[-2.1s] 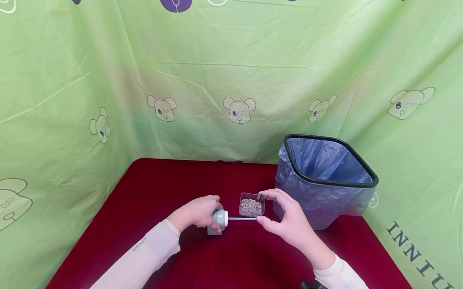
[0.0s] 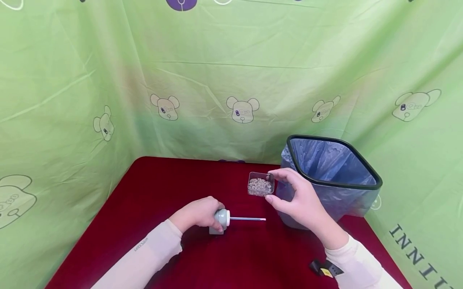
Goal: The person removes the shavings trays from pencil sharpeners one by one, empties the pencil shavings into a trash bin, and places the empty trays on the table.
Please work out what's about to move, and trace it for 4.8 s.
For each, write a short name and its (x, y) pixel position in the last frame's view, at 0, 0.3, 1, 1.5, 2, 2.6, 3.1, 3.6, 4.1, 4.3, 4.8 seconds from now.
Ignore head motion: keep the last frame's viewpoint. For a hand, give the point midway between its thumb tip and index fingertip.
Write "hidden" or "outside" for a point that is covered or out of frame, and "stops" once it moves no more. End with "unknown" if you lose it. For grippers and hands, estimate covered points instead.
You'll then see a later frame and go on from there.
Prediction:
clear plastic shavings tray: (261, 185) (265, 181) (272, 177) (276, 174) (283, 170) (287, 165) (294, 160) (298, 158) (303, 156) (304, 156) (307, 154)
right hand: (274, 187) (278, 183) (286, 180) (290, 176) (297, 172) (302, 167) (307, 162) (312, 159) (318, 157) (319, 157) (323, 156)

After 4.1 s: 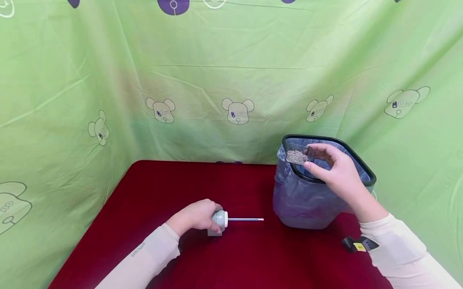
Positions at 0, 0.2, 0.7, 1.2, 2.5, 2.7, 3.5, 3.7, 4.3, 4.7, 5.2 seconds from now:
clear plastic shavings tray: (297, 155) (299, 155) (302, 153) (306, 152) (317, 148) (318, 148) (321, 149) stops
right hand: (312, 156) (313, 156) (317, 154) (321, 152) (333, 149) (333, 148) (335, 151) (335, 151) (333, 154) stops

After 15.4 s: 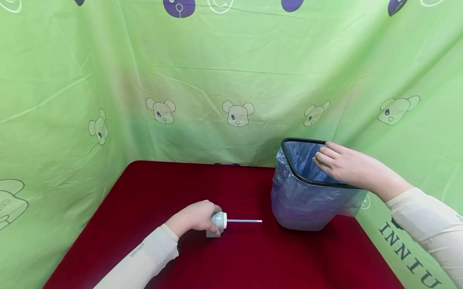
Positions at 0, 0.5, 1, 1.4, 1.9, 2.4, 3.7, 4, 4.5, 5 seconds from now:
clear plastic shavings tray: hidden hidden (323, 163) (324, 159) (320, 157) (316, 155) (313, 152) (309, 152) (302, 154) (295, 155)
right hand: (327, 162) (328, 159) (332, 156) (331, 157) (330, 158) (327, 157) (328, 154) (324, 155) (317, 157) (309, 157)

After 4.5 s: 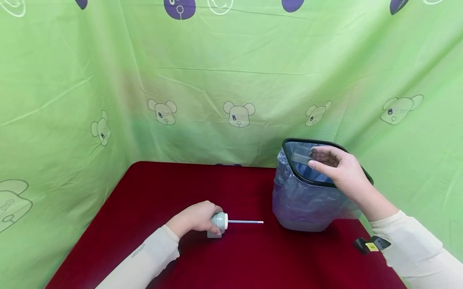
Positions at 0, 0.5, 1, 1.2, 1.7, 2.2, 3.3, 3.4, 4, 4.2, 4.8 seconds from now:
clear plastic shavings tray: (302, 154) (295, 156) (290, 159) (287, 160) (279, 163) (272, 167) (263, 179) (263, 181) (261, 185) (261, 187) (259, 192)
right hand: (318, 157) (310, 157) (304, 161) (301, 162) (293, 165) (286, 169) (276, 181) (276, 182) (274, 187) (274, 188) (272, 193)

